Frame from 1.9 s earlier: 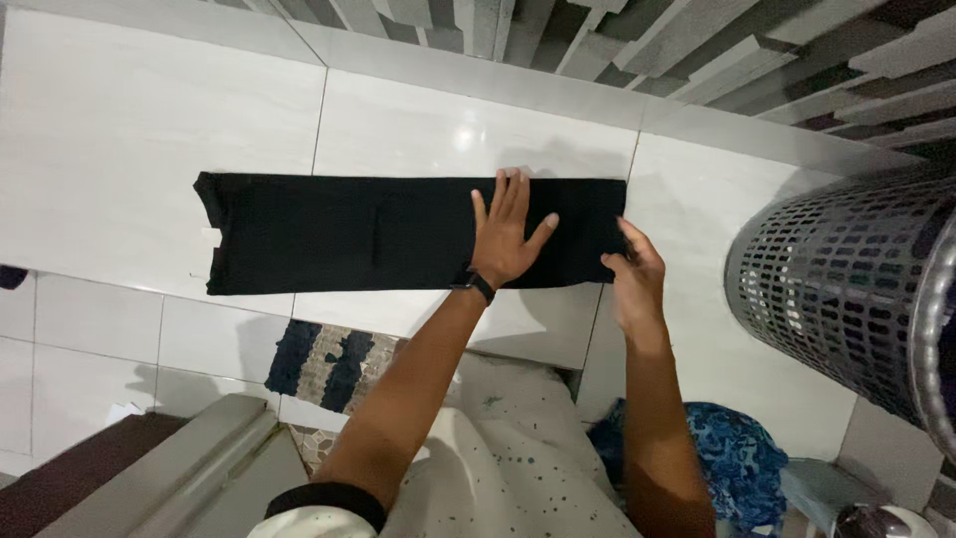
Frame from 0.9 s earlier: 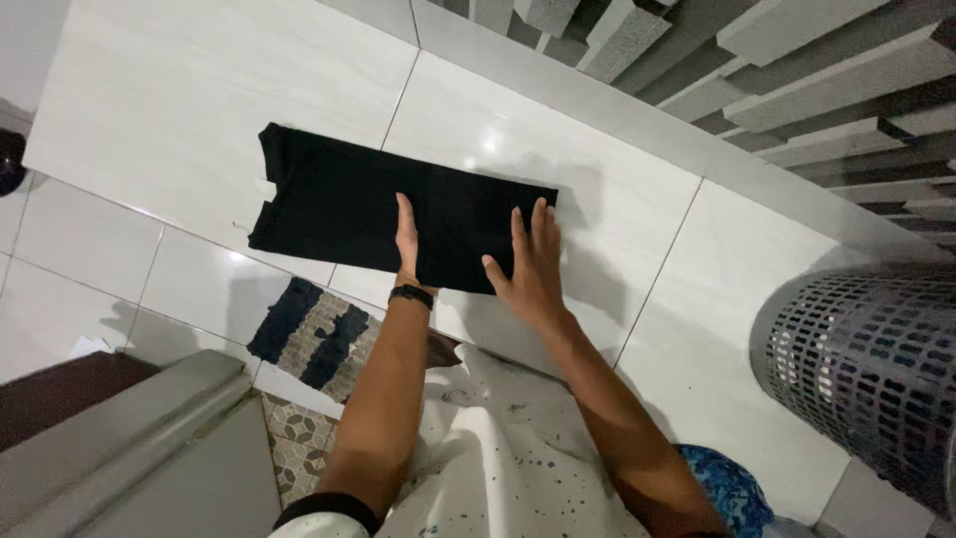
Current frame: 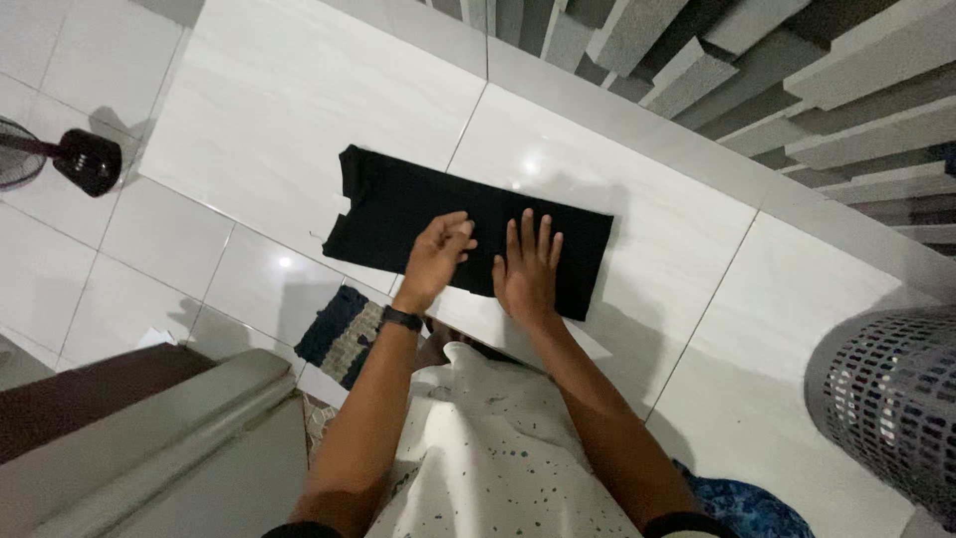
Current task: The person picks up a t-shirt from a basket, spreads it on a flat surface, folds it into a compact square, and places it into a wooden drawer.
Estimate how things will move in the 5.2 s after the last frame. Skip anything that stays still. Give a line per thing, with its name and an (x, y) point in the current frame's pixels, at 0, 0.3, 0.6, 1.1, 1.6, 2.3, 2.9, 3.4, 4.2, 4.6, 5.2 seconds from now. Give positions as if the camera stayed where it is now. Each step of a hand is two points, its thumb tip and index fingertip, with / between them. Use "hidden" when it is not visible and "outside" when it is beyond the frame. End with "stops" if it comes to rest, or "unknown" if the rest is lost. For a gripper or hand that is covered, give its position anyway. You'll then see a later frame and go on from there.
black t-shirt: (466, 233) (467, 233) (467, 233) (467, 238) (470, 237) (473, 238) (467, 236) (466, 238) (398, 221) (406, 214) (403, 212)
left hand: (466, 227)/(468, 216) (522, 245)/(514, 212) (524, 258)/(521, 213) (524, 257)/(521, 212) (525, 259)/(521, 213) (515, 251)/(509, 204) (518, 273)/(518, 231) (540, 273)/(534, 228) (376, 192)/(413, 200) (358, 177)/(409, 177) (333, 161)/(377, 159)
right hand: (497, 255)/(515, 220) (477, 258)/(504, 213) (550, 270)/(577, 235) (541, 261)/(565, 227) (543, 254)/(571, 217) (572, 260)/(594, 230) (580, 257)/(604, 249) (590, 259)/(590, 288) (373, 236)/(390, 233) (412, 239)/(448, 200) (389, 234)/(415, 198)

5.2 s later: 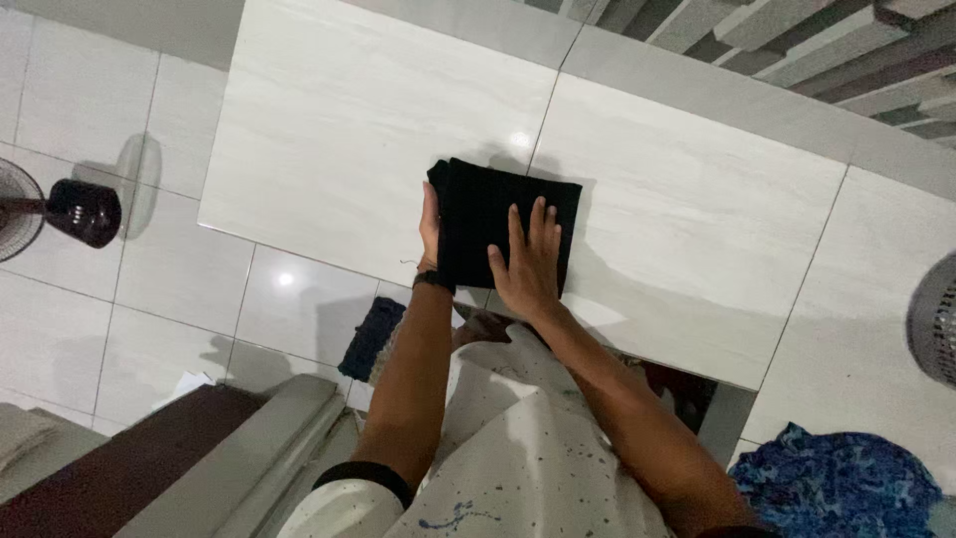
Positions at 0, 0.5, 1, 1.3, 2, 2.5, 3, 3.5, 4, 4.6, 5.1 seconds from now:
black t-shirt: (502, 224) (497, 228) (496, 230) (494, 232) (491, 233) (491, 236) (500, 237) (502, 245) (502, 243) (485, 239) (195, 204)
left hand: (422, 182)/(463, 172) (449, 204)/(436, 188) (502, 243)/(479, 201) (497, 234)/(488, 195) (524, 265)/(490, 224) (527, 267)/(490, 227) (503, 315)/(478, 298) (511, 325)/(487, 310) (555, 299)/(554, 253) (521, 313)/(536, 266) (197, 376)/(159, 354)
right hand: (491, 249)/(515, 208) (501, 248)/(518, 209) (517, 245)/(529, 199) (546, 250)/(560, 213) (490, 250)/(474, 213) (532, 213)/(537, 175) (587, 263)/(590, 258) (590, 260)/(592, 265) (588, 289)/(575, 284) (490, 234)/(461, 228) (270, 172)/(244, 187)

